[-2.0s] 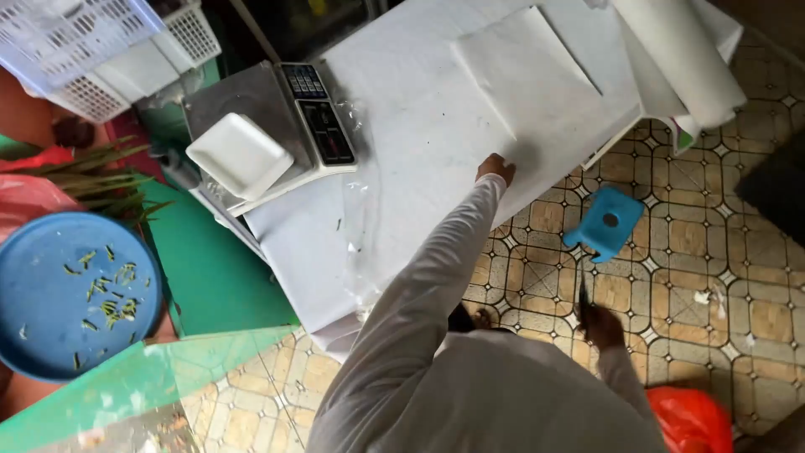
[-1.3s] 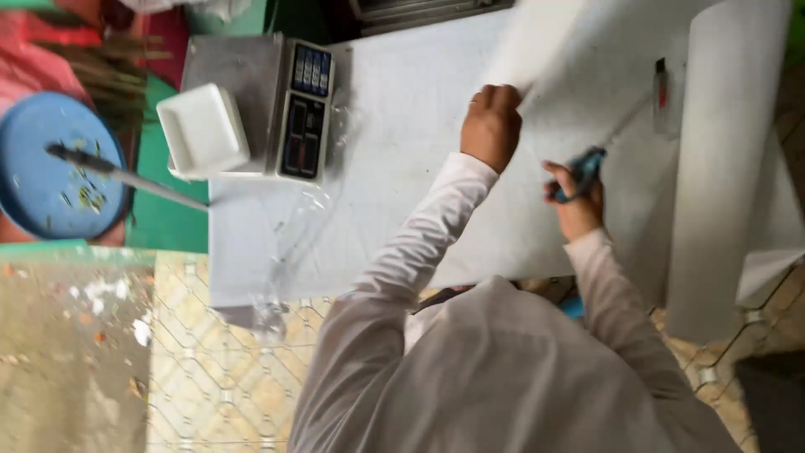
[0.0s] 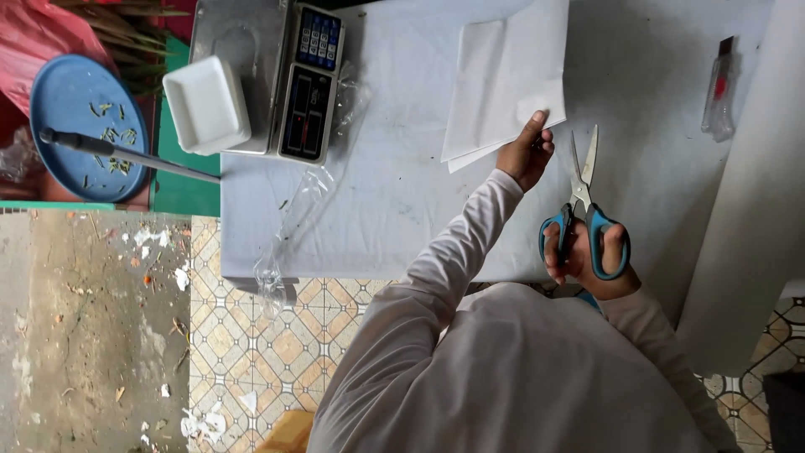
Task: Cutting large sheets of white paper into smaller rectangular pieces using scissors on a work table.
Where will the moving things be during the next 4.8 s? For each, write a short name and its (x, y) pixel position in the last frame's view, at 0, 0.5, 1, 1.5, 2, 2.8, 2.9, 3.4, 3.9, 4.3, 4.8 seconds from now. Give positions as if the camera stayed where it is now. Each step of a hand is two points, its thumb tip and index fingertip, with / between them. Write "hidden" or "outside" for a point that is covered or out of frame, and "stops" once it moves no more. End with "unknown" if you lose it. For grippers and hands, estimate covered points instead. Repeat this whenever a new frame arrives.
blue-handled scissors: (582, 201) (579, 187) (571, 178) (564, 189) (564, 184) (564, 180) (563, 179) (561, 181) (565, 179) (565, 180) (580, 179)
folded white paper sheet: (508, 82) (516, 85) (524, 96) (520, 106) (515, 110) (520, 115) (524, 113) (521, 112) (517, 128) (528, 125) (545, 120)
left hand: (543, 113)/(550, 115) (548, 128)/(555, 132) (552, 148)/(555, 153) (552, 165)/(553, 172) (548, 183)/(542, 205) (548, 202)/(543, 200) (548, 204)/(543, 202) (543, 191)/(536, 187) (526, 197)/(519, 195) (520, 195)/(514, 187) (520, 177)/(520, 174)
right hand: (625, 228)/(547, 231) (614, 203)/(546, 218) (600, 191)/(539, 208) (594, 204)/(535, 220) (593, 199)/(534, 213) (592, 194)/(535, 210) (588, 197)/(536, 211) (581, 196)/(534, 215) (599, 193)/(540, 209) (597, 200)/(530, 208) (611, 195)/(539, 205)

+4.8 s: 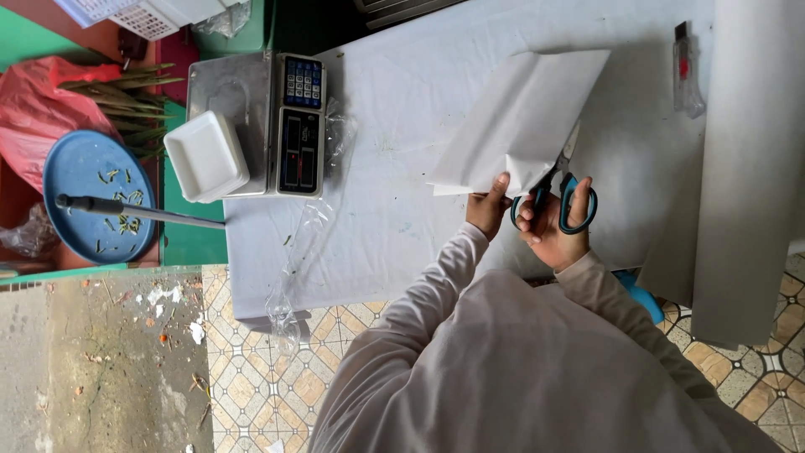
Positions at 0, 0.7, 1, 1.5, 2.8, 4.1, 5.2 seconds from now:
blue-handled scissors: (560, 167) (556, 159) (557, 156) (559, 154) (578, 130) (596, 105) (637, 72)
folded white paper sheet: (521, 121) (511, 115) (512, 111) (511, 113) (516, 99) (519, 107) (533, 129)
left hand: (507, 177)/(507, 175) (507, 174)/(501, 164) (513, 175)/(506, 164) (517, 181)/(511, 168) (518, 182)/(515, 175) (515, 207)/(509, 185) (522, 226)/(518, 234)
right hand: (592, 177)/(526, 198) (591, 168)/(528, 191) (591, 164)/(526, 187) (592, 165)/(529, 184) (613, 149)/(549, 171) (641, 129)/(567, 147) (693, 85)/(602, 111)

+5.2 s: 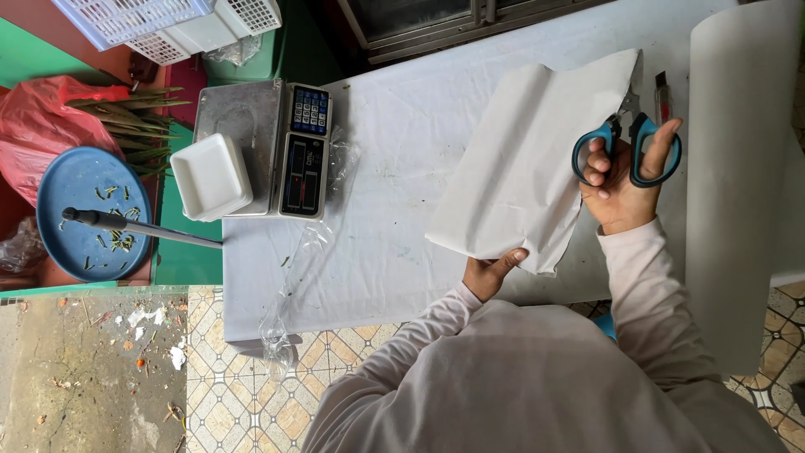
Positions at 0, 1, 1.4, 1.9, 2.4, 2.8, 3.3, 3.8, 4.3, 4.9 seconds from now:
blue-handled scissors: (629, 113) (627, 185) (600, 206) (594, 197) (553, 120) (579, 235) (582, 236) (581, 227) (575, 209) (571, 212)
folded white paper sheet: (533, 161) (502, 165) (515, 169) (425, 197) (475, 176) (493, 144) (496, 150) (494, 149) (511, 157) (522, 156)
left hand: (523, 252)/(519, 260) (495, 246)/(490, 259) (451, 201)/(450, 198) (475, 205)/(472, 209) (487, 197)/(496, 197) (495, 164)/(505, 163) (493, 161)/(505, 159) (495, 163)/(504, 162) (516, 185)/(525, 185) (538, 179)/(540, 189)
right hand: (680, 126)/(598, 147) (614, 193)/(605, 211) (585, 221)/(597, 234) (565, 220)/(580, 219) (527, 157)/(545, 147) (653, 283)/(559, 274) (649, 287)/(565, 274) (644, 283)/(564, 268) (624, 250)/(555, 246) (592, 241)/(561, 251)

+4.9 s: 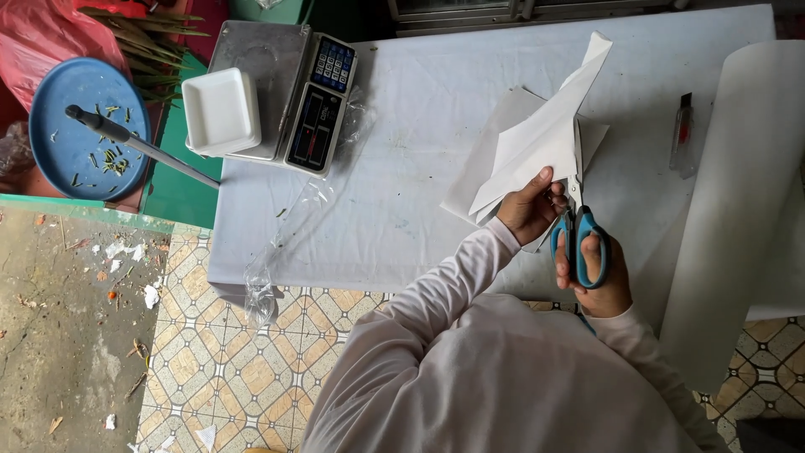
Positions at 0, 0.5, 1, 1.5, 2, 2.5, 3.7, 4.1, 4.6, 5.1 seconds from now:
blue-handled scissors: (577, 204) (574, 209) (586, 198) (590, 195) (594, 190) (603, 184) (618, 174) (634, 169) (648, 161) (658, 168)
folded white paper sheet: (541, 141) (540, 144) (550, 141) (559, 139) (563, 141) (557, 141) (555, 151) (562, 155) (563, 165) (531, 174)
left hand: (551, 168)/(550, 179) (542, 163)/(546, 174) (556, 178)/(559, 187) (563, 186)/(567, 197) (563, 198)/(566, 207) (560, 207)/(560, 205) (554, 229)/(555, 216) (558, 234)/(558, 220) (555, 243)/(552, 228) (526, 244)/(525, 223)
right hand: (593, 234)/(560, 242) (600, 237)/(548, 248) (600, 227)/(559, 238) (599, 223)/(562, 232) (609, 218)/(568, 228) (627, 213)/(572, 223) (645, 199)/(583, 208) (656, 202)/(593, 209) (670, 189)/(606, 201) (647, 171)/(627, 192)

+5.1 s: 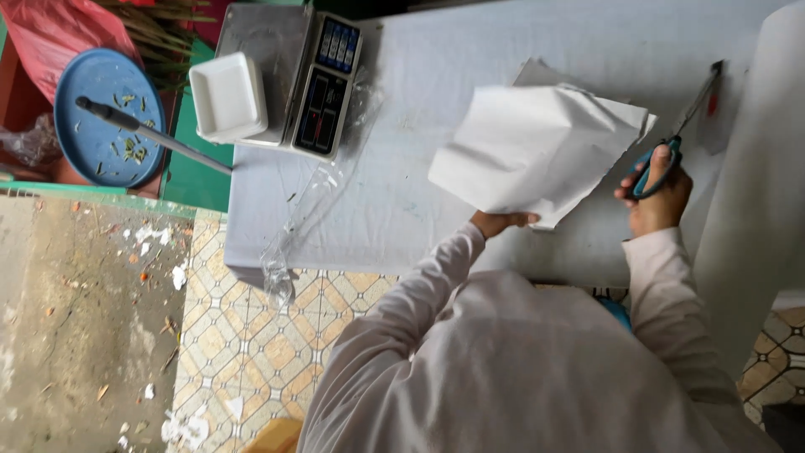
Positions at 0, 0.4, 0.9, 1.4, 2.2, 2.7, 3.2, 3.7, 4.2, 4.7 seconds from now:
blue-handled scissors: (673, 141) (645, 209) (643, 207) (641, 199) (634, 203) (634, 203) (634, 203) (643, 206) (619, 203) (574, 210)
folded white paper sheet: (538, 151) (522, 151) (521, 156) (533, 142) (540, 131) (534, 144) (526, 84) (512, 118) (521, 105) (519, 92)
left hand: (533, 223)/(533, 202) (492, 215)/(483, 216) (476, 214)/(458, 197) (479, 181)/(445, 180) (448, 95)/(484, 112) (488, 167)/(477, 165) (522, 188)/(542, 189) (511, 169)/(504, 181) (551, 161)/(548, 162) (561, 139)/(556, 146)
right hand: (663, 145)/(641, 167) (631, 220)/(646, 232) (628, 220)/(647, 228) (623, 223)/(645, 221) (469, 162)/(482, 169) (478, 216)/(491, 184) (561, 125)/(555, 125) (626, 216)/(642, 224) (614, 224)/(608, 220) (593, 240)/(552, 232)

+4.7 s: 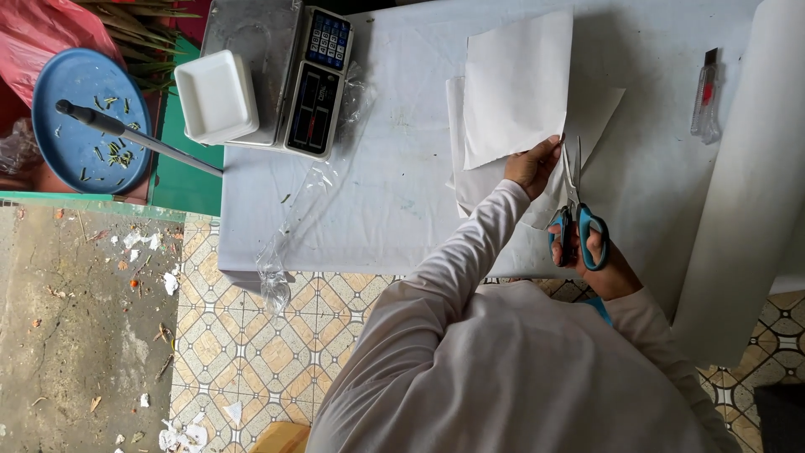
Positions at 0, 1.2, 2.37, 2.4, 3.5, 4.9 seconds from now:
blue-handled scissors: (575, 205) (577, 184) (584, 164) (583, 163) (607, 134) (644, 121)
folded white paper sheet: (517, 88) (520, 106) (584, 86) (584, 85) (602, 68) (618, 86)
left hand: (560, 134)/(555, 141) (569, 149)/(562, 161) (564, 172)/(557, 180) (563, 171)/(556, 179) (565, 152)/(563, 148) (554, 189)/(549, 181)
right hand: (596, 234)/(553, 228) (589, 209)/(554, 210) (599, 185)/(558, 191) (597, 185)/(558, 190) (630, 160)/(575, 165) (657, 142)/(609, 143)

